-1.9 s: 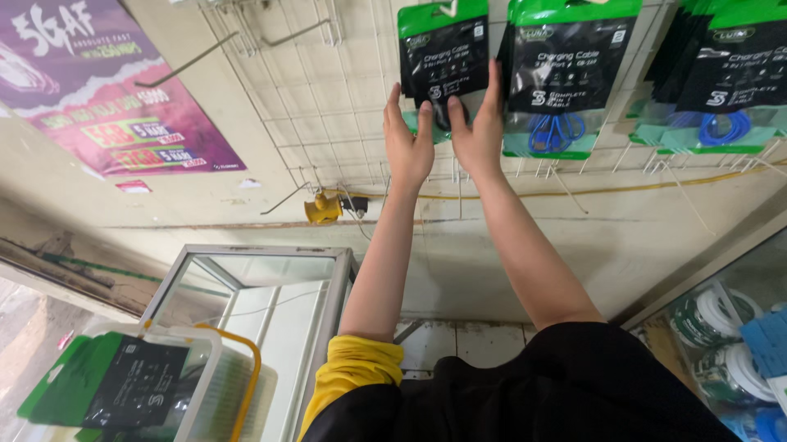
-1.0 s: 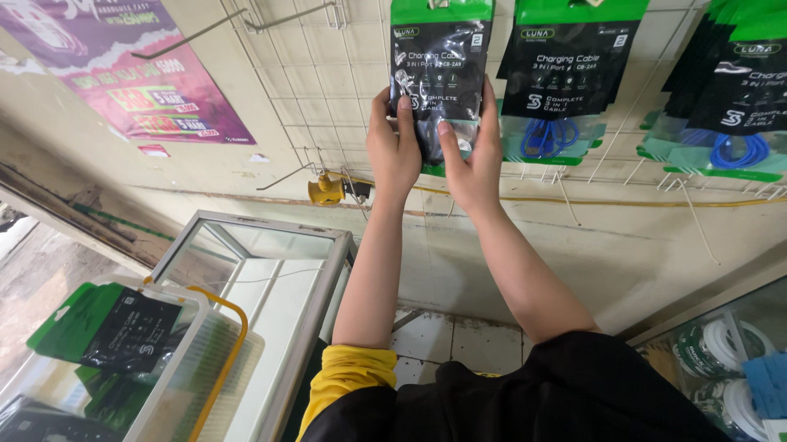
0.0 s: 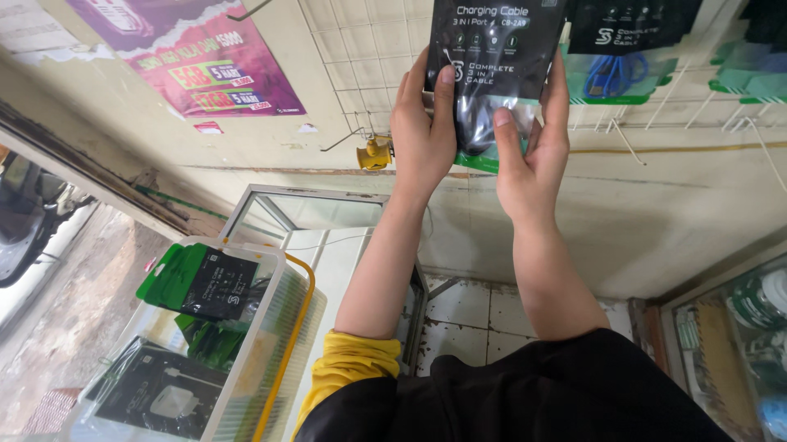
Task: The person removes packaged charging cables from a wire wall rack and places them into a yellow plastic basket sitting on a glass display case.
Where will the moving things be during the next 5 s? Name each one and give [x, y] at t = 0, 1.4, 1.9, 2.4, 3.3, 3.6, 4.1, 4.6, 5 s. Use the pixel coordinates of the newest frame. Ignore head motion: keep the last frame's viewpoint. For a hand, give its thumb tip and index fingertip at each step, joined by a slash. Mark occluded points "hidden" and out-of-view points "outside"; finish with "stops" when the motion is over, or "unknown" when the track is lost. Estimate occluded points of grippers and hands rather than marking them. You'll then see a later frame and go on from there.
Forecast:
bunch of black charging cable packs: [492, 59] [528, 52] [492, 74] [294, 153] [209, 284] [204, 283] [212, 280] stops
left hand: [448, 70]/[432, 44] [501, 78]/[461, 29] [465, 102]/[422, 61] [298, 180]/[245, 170] [240, 294]/[195, 309] [249, 286]/[183, 310] [251, 266]/[185, 265] [350, 216]/[312, 196] [500, 155]/[484, 122]
right hand: [501, 110]/[551, 57] [539, 125]/[590, 55] [508, 137]/[560, 63] [334, 177]/[342, 119] [254, 283]/[211, 241] [252, 281]/[214, 249] [256, 236]/[244, 223] [345, 257]/[336, 231] [552, 143]/[554, 125]

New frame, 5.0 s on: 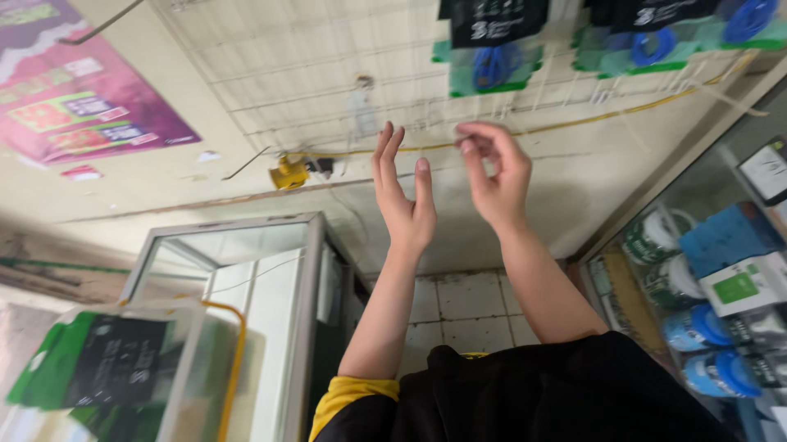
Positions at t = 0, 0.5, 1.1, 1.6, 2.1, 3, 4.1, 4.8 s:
bunch of blue charging cable packs: [496, 27] outside outside outside [671, 73] [70, 416] outside outside
left hand: [421, 162]/[400, 131] [488, 48]/[456, 25] [502, 50]/[472, 34] [541, 67]/[499, 31] [473, 135]/[429, 108] [111, 424]/outside [138, 420]/outside [348, 211]/[336, 186]
right hand: [466, 143]/[465, 126] [529, 52]/[574, 1] [552, 43]/outside [605, 67]/outside [528, 132]/[546, 67] [149, 378]/[112, 353] [178, 421]/[164, 384] [422, 147]/[414, 140]

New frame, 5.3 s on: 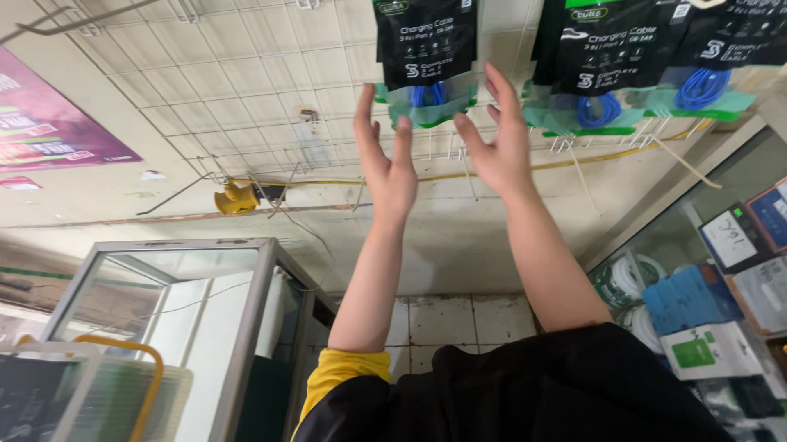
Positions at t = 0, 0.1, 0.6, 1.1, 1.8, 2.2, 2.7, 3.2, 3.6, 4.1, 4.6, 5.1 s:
bunch of blue charging cable packs: [425, 49] [425, 49] [421, 64] [421, 80] [377, 129] [173, 253] outside outside outside outside outside outside
left hand: [403, 122]/[368, 89] [401, 99]/[367, 73] [399, 97]/[373, 73] [387, 109]/[379, 90] [322, 158]/[307, 135] [127, 303]/[99, 304] outside outside outside outside outside outside
right hand: [457, 119]/[486, 70] [447, 108]/[488, 55] [452, 105]/[466, 66] [461, 135]/[474, 89] [406, 196]/[432, 131] [205, 285]/[196, 245] outside outside outside/[18, 440] outside outside outside

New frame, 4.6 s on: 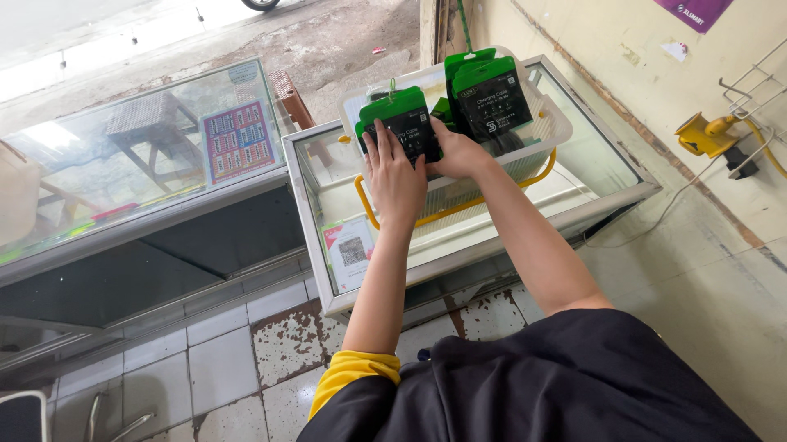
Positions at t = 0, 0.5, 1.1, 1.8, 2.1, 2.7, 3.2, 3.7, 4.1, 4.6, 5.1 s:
bunch of blue charging cable packs: [402, 133] [408, 128] [406, 132] [405, 132] [405, 133] [403, 152] stops
left hand: [423, 158]/[385, 129] [420, 157]/[390, 116] [427, 158]/[405, 136] [429, 160]/[422, 156] [430, 162]/[418, 162] [591, 152]/[592, 114] outside outside outside outside outside
right hand: [423, 173]/[431, 111] [422, 161]/[456, 89] [425, 164]/[440, 98] [427, 158]/[435, 112] [430, 155]/[442, 122] [619, 150]/[656, 121] outside outside outside unknown

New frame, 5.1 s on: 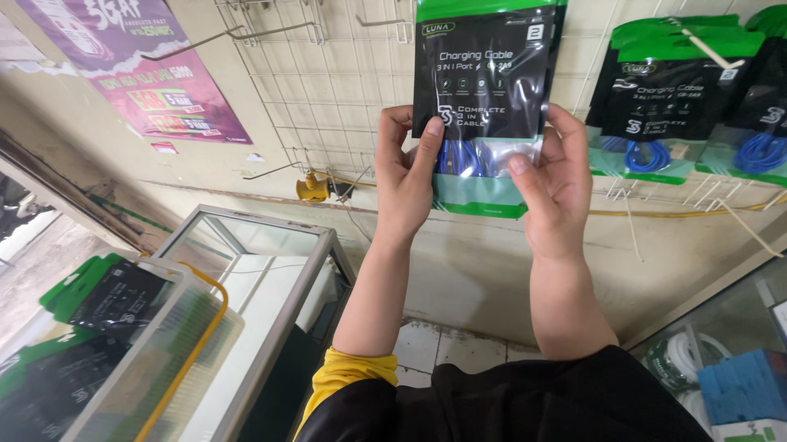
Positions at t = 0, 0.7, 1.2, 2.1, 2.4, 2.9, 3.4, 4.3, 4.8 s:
bunch of blue charging cable packs: [484, 98] [213, 222] [80, 319] [140, 289] stops
single blue charging cable pack: hidden hidden hidden hidden [443, 138] [443, 138] [515, 56] [500, 75] [435, 114]
left hand: [434, 125]/[428, 119] [192, 274]/[122, 268] [83, 360]/[31, 361] [134, 308]/[86, 305] [253, 236]/[222, 219] [470, 141]/[464, 108] [501, 80]/[469, 51] [459, 69]/[457, 82] [397, 125]/[396, 121]
right hand: [515, 158]/[542, 104] [238, 238]/[250, 198] [129, 323]/[108, 289] [171, 307]/[159, 272] [296, 232]/[300, 204] [500, 158]/[518, 131] [521, 103]/[549, 66] [516, 87]/[542, 46] [444, 130]/[460, 97]

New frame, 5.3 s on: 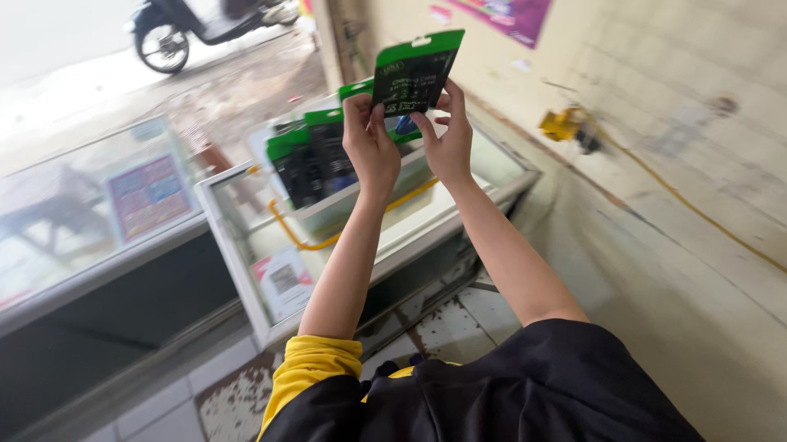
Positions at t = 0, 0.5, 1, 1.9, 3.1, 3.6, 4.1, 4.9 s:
single blue charging cable pack: [413, 83] [338, 140] [359, 133] [359, 133] [359, 133] [359, 133] [359, 133] hidden
bunch of blue charging cable packs: outside outside outside outside outside outside [499, 108] [344, 121]
left hand: [376, 107]/[373, 101] [335, 176]/[297, 128] [373, 155]/[336, 125] outside outside outside [455, 127]/[446, 124] [328, 137]/[318, 140]
right hand: [413, 116]/[439, 80] [359, 163]/[371, 150] [383, 148]/[384, 114] outside outside outside [507, 137]/[527, 96] [365, 136]/[370, 125]

